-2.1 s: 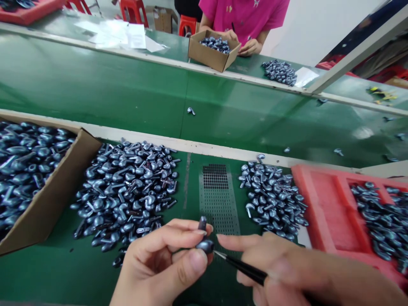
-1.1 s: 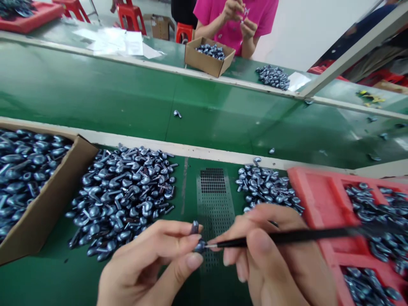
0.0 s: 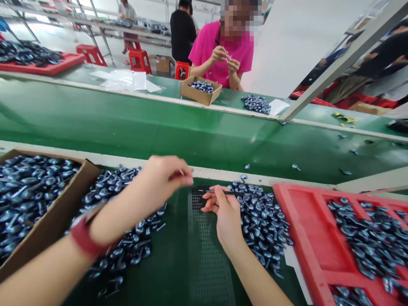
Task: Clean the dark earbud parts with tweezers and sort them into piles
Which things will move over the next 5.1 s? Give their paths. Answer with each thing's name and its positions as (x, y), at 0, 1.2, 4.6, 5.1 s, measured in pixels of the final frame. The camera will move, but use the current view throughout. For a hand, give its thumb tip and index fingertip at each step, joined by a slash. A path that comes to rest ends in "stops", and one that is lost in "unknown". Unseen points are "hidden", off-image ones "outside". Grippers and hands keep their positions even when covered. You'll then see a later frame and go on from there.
left hand: (189, 178)/(190, 180) (203, 246)/(209, 244) unknown
right hand: (216, 185)/(211, 189) (210, 179)/(206, 182) unknown

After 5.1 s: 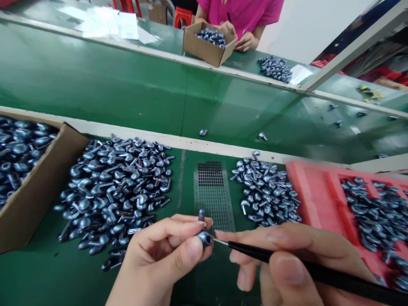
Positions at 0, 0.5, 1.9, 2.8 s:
dark blue earbud shell: (203, 133) (203, 133) (214, 200) (211, 200)

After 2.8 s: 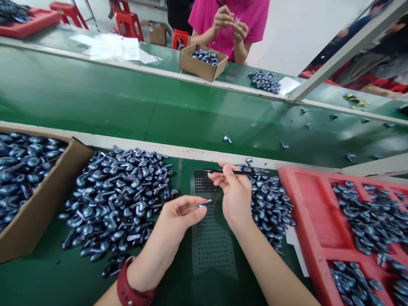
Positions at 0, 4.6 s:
black tweezers: (231, 173) (252, 254)
left hand: (209, 208)/(206, 203) (152, 198)/(158, 192)
right hand: (227, 165)/(221, 165) (229, 234)/(220, 230)

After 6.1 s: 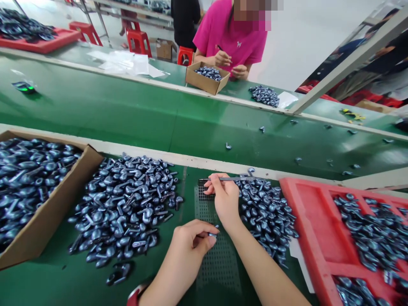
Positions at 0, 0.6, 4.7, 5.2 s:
black tweezers: (227, 179) (227, 179) (259, 225) (230, 205)
dark blue earbud shell: (228, 146) (228, 146) (228, 146) (224, 176)
right hand: (213, 173)/(208, 177) (213, 173)/(209, 178) (229, 222)/(223, 224) (225, 196)/(220, 203)

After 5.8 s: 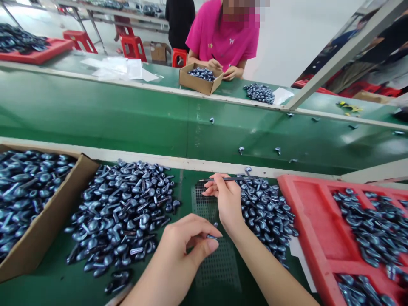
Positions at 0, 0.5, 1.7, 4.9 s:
black tweezers: (222, 179) (224, 179) (264, 233) (232, 215)
dark blue earbud shell: (212, 233) (204, 225) (196, 237) hidden
left hand: (214, 237)/(223, 235) (207, 233)/(214, 231) (200, 240)/(204, 228) unknown
right hand: (215, 171)/(211, 177) (211, 173)/(208, 178) (245, 226)/(234, 224) (223, 205)/(216, 210)

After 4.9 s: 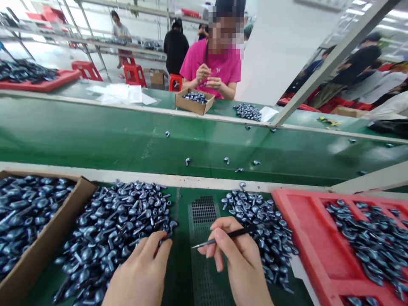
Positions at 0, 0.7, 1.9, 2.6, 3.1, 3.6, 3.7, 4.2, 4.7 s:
black tweezers: (226, 236) (212, 227) (216, 224) (218, 199) (219, 200) (225, 206) (233, 220) (266, 302) outside
dark blue earbud shell: (187, 161) (187, 161) hidden hidden hidden (201, 264) (190, 260) (190, 293) (190, 293)
right hand: (218, 226)/(211, 231) (210, 218)/(203, 225) (210, 214)/(206, 220) (209, 192)/(205, 193) (209, 193)/(205, 195) (218, 197)/(213, 198) (227, 212)/(221, 212) (239, 283)/(228, 285) (240, 291)/(229, 290)

